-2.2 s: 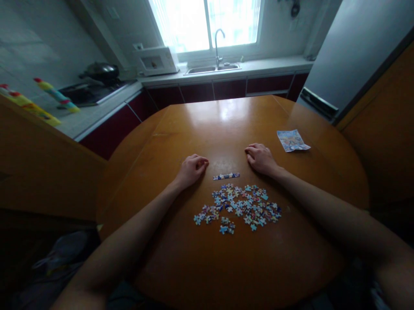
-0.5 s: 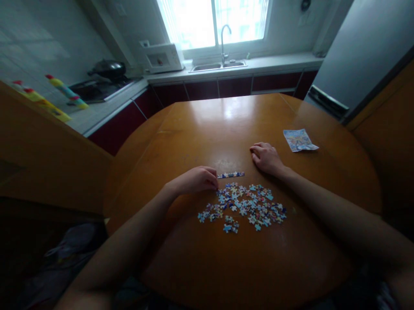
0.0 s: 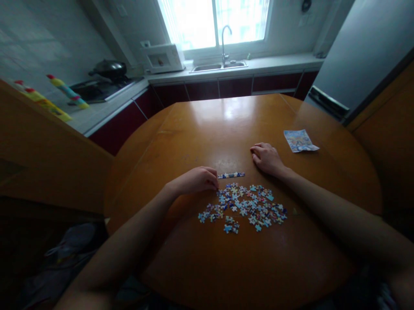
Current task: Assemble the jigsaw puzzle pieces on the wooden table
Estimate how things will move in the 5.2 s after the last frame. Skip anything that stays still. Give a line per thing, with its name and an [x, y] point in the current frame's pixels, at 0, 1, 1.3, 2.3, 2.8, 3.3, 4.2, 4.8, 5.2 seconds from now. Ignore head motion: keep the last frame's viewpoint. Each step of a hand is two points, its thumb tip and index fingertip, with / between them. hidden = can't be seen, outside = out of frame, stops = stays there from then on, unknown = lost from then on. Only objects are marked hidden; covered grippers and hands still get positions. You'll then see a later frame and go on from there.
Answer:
left hand: [219, 188]/[218, 193] [216, 190]/[218, 193] [215, 190]/[218, 193] [216, 190]/[217, 193] [215, 190]/[217, 193] [217, 189]/[217, 193] [217, 172]/[222, 174] stops

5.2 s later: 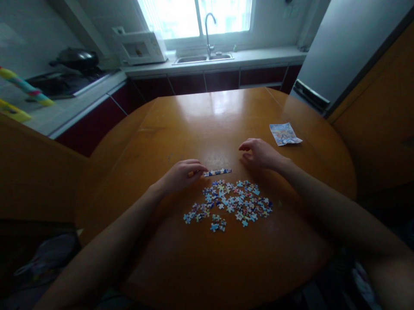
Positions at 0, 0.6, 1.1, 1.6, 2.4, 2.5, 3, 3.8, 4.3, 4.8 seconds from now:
right hand: [245, 155]/[238, 153] [260, 180]/[259, 182] [257, 173]/[258, 173] [256, 173]/[257, 171] [255, 172]/[257, 171] [255, 172]/[257, 171] [255, 173]/[256, 171] [255, 173]/[257, 170] [255, 173]/[257, 171] [243, 169]/[242, 172]

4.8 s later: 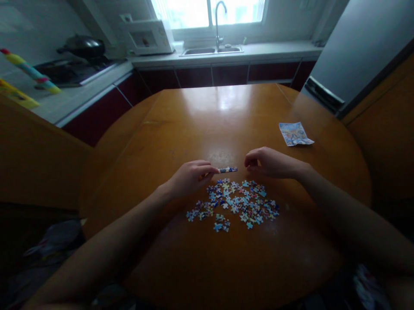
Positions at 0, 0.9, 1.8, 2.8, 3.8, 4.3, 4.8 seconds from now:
blue puzzle piece: hidden [218, 183] [218, 183] [218, 185] [210, 166] stops
left hand: [214, 174]/[219, 175] [209, 169]/[213, 172] [214, 180]/[216, 183] [217, 188]/[218, 188] [210, 165]/[212, 166] [210, 166]/[212, 167] [211, 172]/[212, 174]
right hand: [250, 169]/[249, 172] [236, 184]/[237, 187] [235, 182]/[236, 186] [234, 181]/[236, 185] [234, 170]/[234, 175] stops

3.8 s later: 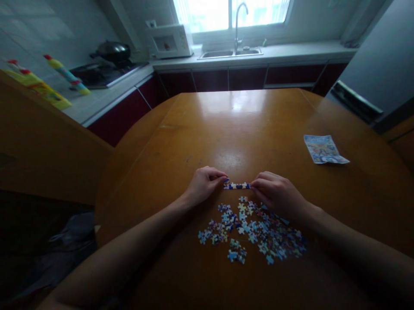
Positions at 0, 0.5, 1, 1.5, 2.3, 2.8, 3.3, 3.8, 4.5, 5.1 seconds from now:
left hand: [226, 179]/[228, 179] [226, 180]/[228, 181] [227, 188]/[228, 189] [227, 192]/[228, 183] [228, 186]/[228, 180] [224, 174]/[225, 173] stops
right hand: [254, 189]/[253, 193] [253, 190]/[252, 195] [252, 190]/[252, 195] [258, 187]/[255, 184] [258, 181]/[256, 184] [238, 209]/[236, 214] [235, 211]/[235, 217] [241, 201]/[239, 206] [240, 215]/[241, 219] [243, 231]/[242, 226]

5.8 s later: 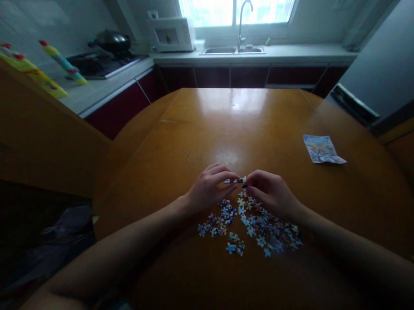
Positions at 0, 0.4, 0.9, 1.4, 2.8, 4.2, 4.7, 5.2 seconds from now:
dark blue and white puzzle piece: [245, 184] [242, 186] [237, 184] [231, 174] stops
left hand: [238, 186]/[240, 182] [240, 194]/[243, 190] [240, 192]/[237, 188] [222, 175]/[228, 180] [221, 176]/[233, 178] [224, 175]/[231, 174] [228, 183]/[232, 173] [228, 180]/[232, 172]
right hand: [246, 188]/[246, 187] [244, 190]/[246, 183] [245, 192]/[242, 193] [236, 173]/[234, 178] [244, 174]/[235, 179] [258, 156]/[248, 157] [258, 156]/[251, 156] [260, 155]/[252, 156]

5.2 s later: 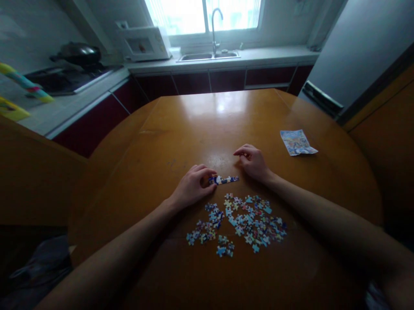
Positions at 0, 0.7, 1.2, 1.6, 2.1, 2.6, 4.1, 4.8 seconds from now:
left hand: [214, 184]/[217, 177] [213, 176]/[213, 167] [209, 173]/[211, 167] [206, 172]/[212, 167] [207, 175]/[213, 173] [214, 193]/[218, 195] [226, 251]/[225, 253] [225, 250]/[225, 253]

